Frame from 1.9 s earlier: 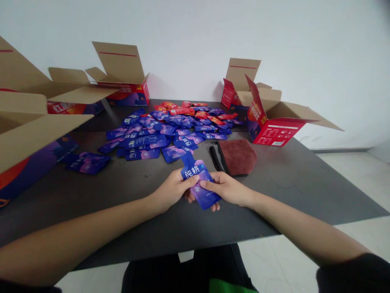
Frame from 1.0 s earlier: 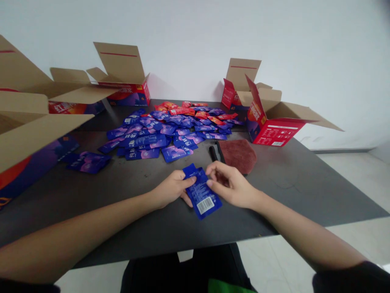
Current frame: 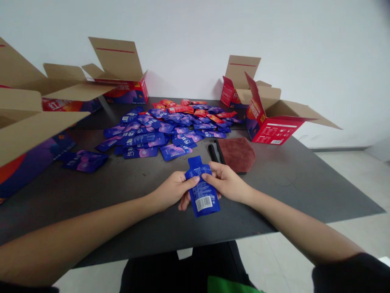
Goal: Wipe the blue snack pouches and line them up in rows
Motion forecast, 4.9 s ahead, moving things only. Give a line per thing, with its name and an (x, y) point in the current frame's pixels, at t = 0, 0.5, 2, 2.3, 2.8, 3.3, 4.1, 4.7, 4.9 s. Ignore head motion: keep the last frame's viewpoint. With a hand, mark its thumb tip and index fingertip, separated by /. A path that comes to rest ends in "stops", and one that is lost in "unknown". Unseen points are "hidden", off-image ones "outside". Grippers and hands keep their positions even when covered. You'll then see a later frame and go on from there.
blue snack pouch: (202, 188) (203, 187) (201, 190) (200, 190) (199, 186) (201, 169) (196, 178) (186, 186) (186, 186)
reddish-brown cleaning cloth: (234, 155) (234, 155) (234, 155) (234, 155) (234, 155) (234, 155) (233, 152) (211, 166) (192, 177)
left hand: (202, 177)/(193, 195) (203, 179)/(195, 195) (199, 176)/(191, 192) (200, 176)/(192, 193) (198, 174)/(191, 190) (190, 179)/(193, 199) (194, 208)/(187, 186) (189, 243)/(185, 202) (190, 245)/(185, 203)
right hand: (200, 177)/(203, 177) (199, 189)/(196, 181) (198, 196)/(189, 202) (199, 196)/(190, 201) (199, 193)/(196, 200) (209, 164)/(208, 164) (231, 158)/(225, 146) (198, 188)/(188, 176) (196, 195)/(182, 187)

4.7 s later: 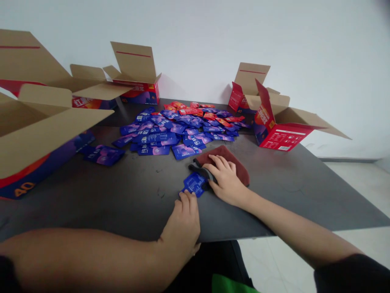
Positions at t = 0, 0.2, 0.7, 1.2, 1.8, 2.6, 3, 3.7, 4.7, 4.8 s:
reddish-brown cleaning cloth: (224, 165) (207, 175) (219, 165) (219, 159) (221, 157) (209, 172) (221, 158) (215, 167) (205, 174) (210, 169)
right hand: (207, 187)/(198, 174) (205, 193)/(193, 184) (208, 187)/(196, 176) (210, 185)/(198, 174) (211, 182)/(199, 171) (212, 187)/(199, 179) (214, 183)/(201, 174) (218, 182)/(207, 177) (212, 193)/(198, 187) (212, 196)/(199, 187)

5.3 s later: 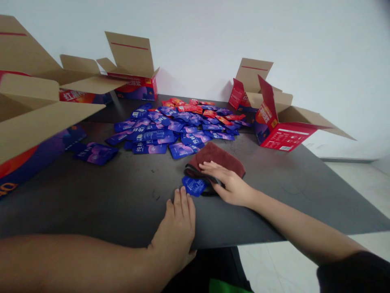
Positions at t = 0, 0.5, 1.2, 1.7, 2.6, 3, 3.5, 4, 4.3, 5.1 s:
blue snack pouch: (194, 186) (195, 184) (196, 183) (195, 183) (194, 184) (196, 189) (199, 195) (200, 185) (200, 183) (200, 180)
reddish-brown cleaning cloth: (215, 164) (207, 173) (215, 160) (204, 177) (216, 163) (206, 176) (209, 170) (221, 161) (207, 174) (227, 158)
right hand: (215, 191)/(197, 180) (209, 194)/(196, 188) (211, 185)/(197, 177) (211, 191)/(197, 184) (219, 183)/(207, 175) (214, 188)/(200, 180) (211, 187)/(199, 182) (215, 176)/(206, 169) (207, 195)/(194, 185) (214, 180)/(202, 168)

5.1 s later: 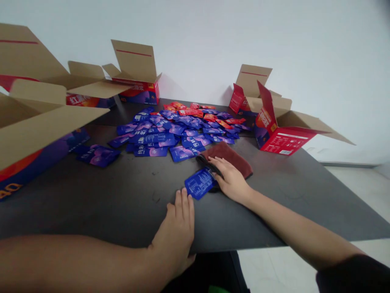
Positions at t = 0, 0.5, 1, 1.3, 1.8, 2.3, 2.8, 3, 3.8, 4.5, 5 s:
blue snack pouch: (199, 183) (197, 186) (195, 188) (197, 186) (202, 183) (231, 148) (233, 143) stops
reddish-brown cleaning cloth: (226, 161) (206, 174) (218, 166) (218, 162) (223, 158) (256, 148) (253, 155) (254, 156) (256, 154) (259, 159) (259, 159)
blue snack pouch: (182, 153) (182, 153) (182, 153) (182, 153) (182, 153) (182, 153) (192, 147) (189, 157) (215, 186) (199, 182) (201, 182)
left hand: (195, 254)/(192, 201) (194, 253)/(192, 204) (195, 253)/(192, 203) (194, 253)/(192, 202) (214, 265)/(196, 194) (243, 171)/(226, 154) (208, 156)/(202, 147) (197, 177)/(191, 160) (225, 186)/(228, 174) (202, 159)/(196, 167) (210, 163)/(203, 167)
right hand: (213, 183)/(201, 171) (210, 198)/(193, 185) (212, 190)/(199, 176) (213, 189)/(198, 177) (222, 173)/(212, 167) (262, 143)/(257, 140) (248, 151)/(244, 149) (247, 152)/(244, 149) (242, 159)/(239, 155) (199, 185)/(202, 174) (204, 161)/(205, 169)

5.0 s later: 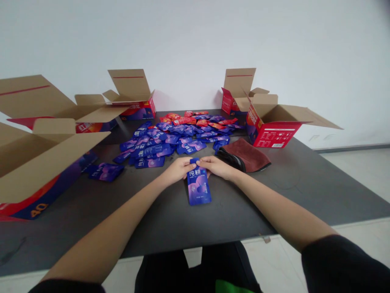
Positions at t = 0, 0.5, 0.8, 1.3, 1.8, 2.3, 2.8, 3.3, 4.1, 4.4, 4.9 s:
blue snack pouch: (197, 184) (200, 184) (197, 174) (198, 170) (199, 161) (195, 165) (200, 183) (202, 187) (202, 179) (204, 175) (203, 171)
left hand: (201, 166)/(197, 170) (200, 160)/(200, 168) (201, 162)/(200, 163) (201, 163)/(201, 161) (202, 165)/(202, 165) (198, 158)/(200, 168) (203, 166)/(199, 177) (201, 162)/(200, 178) (203, 166)/(201, 171) (203, 165)/(201, 169) (203, 164)/(199, 168)
right hand: (195, 165)/(199, 171) (196, 166)/(202, 172) (197, 162)/(200, 168) (197, 162)/(199, 165) (197, 167)/(199, 165) (199, 177)/(200, 176) (198, 167)/(204, 173) (197, 168)/(203, 174) (198, 167)/(201, 168) (199, 163)/(204, 165) (196, 168)/(197, 171)

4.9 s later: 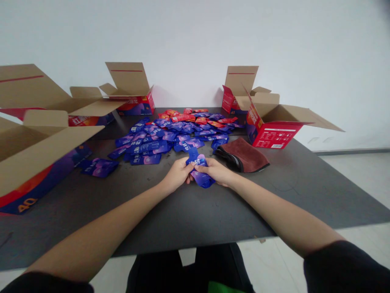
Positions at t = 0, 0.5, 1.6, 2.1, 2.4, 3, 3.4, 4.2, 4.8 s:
blue snack pouch: (200, 169) (198, 167) (199, 165) (199, 170) (195, 160) (196, 161) (195, 161) (197, 163) (203, 177)
left hand: (199, 162)/(196, 167) (198, 160)/(194, 166) (193, 158)/(191, 160) (198, 164)/(194, 167) (194, 157)/(191, 157) (195, 158)/(192, 160) (195, 159)/(191, 160) (196, 160)/(191, 162) (197, 193)/(198, 181)
right hand: (192, 167)/(194, 170) (193, 170)/(193, 174) (204, 166)/(210, 167) (199, 170)/(201, 176) (202, 157)/(203, 162) (199, 160)/(204, 167) (198, 160)/(203, 168) (198, 162)/(203, 170) (214, 160)/(226, 161)

